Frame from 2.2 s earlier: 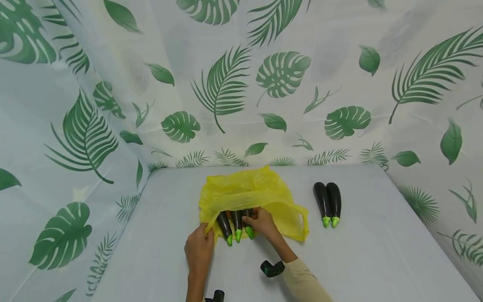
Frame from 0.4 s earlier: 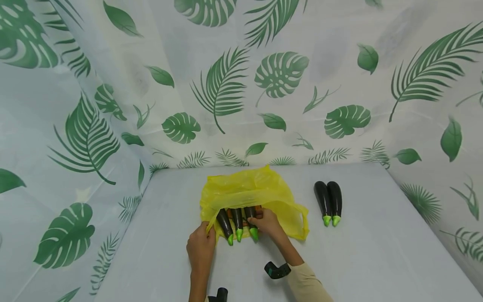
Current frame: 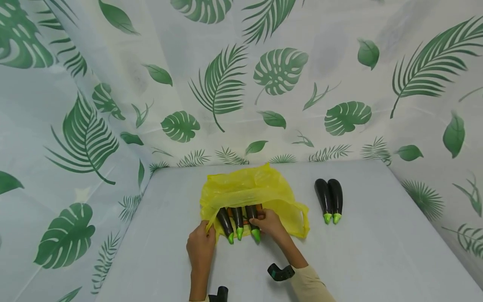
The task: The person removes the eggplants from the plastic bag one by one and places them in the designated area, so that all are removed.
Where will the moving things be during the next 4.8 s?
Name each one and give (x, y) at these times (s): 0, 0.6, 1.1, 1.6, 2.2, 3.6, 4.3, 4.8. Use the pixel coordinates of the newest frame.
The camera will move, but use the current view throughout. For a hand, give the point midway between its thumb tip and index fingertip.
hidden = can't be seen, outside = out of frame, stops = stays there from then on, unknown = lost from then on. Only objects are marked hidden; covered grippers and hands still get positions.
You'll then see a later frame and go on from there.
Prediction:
dark purple eggplant with green stem: (252, 218) (254, 222) (254, 225) (252, 231) (252, 226) (307, 192) (338, 191) (346, 193)
right hand: (263, 216) (264, 223) (265, 229) (263, 236) (263, 229) (318, 196) (347, 193) (357, 197)

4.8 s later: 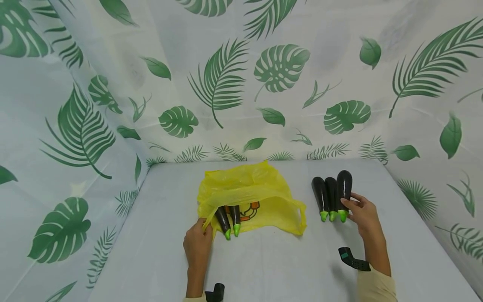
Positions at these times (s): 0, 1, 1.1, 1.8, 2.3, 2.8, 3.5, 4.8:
right hand: (353, 195) (357, 200) (357, 200) (355, 199) (356, 200) (357, 191) (331, 185) (261, 224)

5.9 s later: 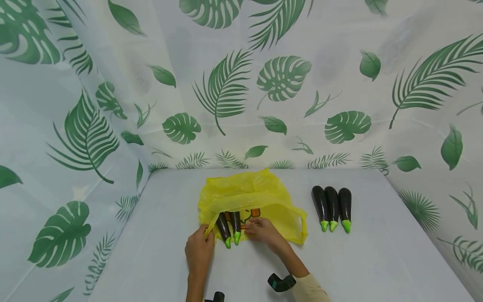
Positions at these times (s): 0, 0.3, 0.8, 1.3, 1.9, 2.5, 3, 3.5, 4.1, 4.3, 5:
dark purple eggplant with green stem: (235, 222) (235, 222) (235, 222) (235, 222) (235, 222) (235, 223) (235, 222) (238, 224) (242, 226) (245, 229) (249, 246)
right hand: (256, 222) (253, 221) (252, 219) (248, 220) (243, 222) (242, 224) (243, 224) (246, 223) (250, 230) (253, 232) (261, 248)

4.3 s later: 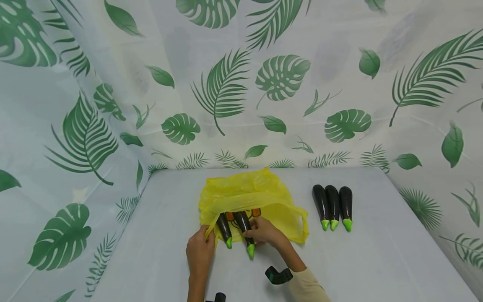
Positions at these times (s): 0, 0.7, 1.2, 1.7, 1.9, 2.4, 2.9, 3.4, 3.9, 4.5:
dark purple eggplant with green stem: (245, 229) (249, 246) (263, 229) (282, 212) (292, 203) (320, 191) (347, 194) (362, 202) (360, 207) (358, 208)
right hand: (254, 232) (262, 248) (276, 233) (294, 215) (303, 207) (331, 196) (355, 199) (368, 205) (369, 211) (367, 211)

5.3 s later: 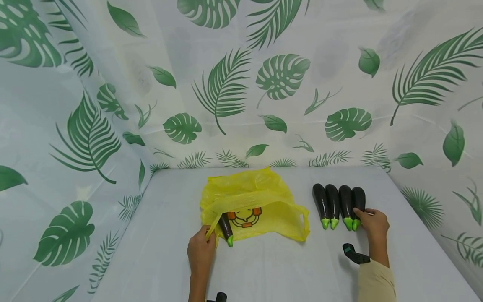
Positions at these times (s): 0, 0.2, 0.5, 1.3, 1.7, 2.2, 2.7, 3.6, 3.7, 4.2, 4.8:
right hand: (369, 209) (370, 209) (371, 209) (367, 201) (336, 193) (297, 211) (280, 223) (248, 224) (246, 224) (238, 225) (233, 226)

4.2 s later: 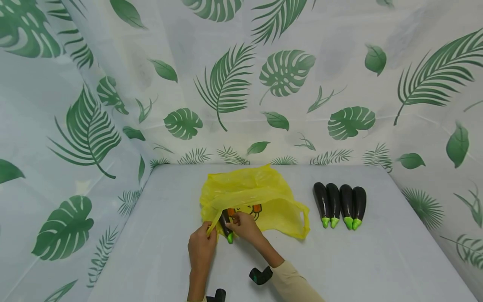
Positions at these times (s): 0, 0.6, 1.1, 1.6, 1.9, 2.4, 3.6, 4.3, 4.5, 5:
dark purple eggplant with green stem: (225, 222) (226, 223) (227, 223) (231, 222) (233, 223) (236, 225) (262, 226) (321, 194) (338, 195) (360, 198)
right hand: (237, 222) (233, 223) (234, 224) (239, 220) (242, 219) (247, 225) (275, 229) (332, 201) (349, 201) (367, 203)

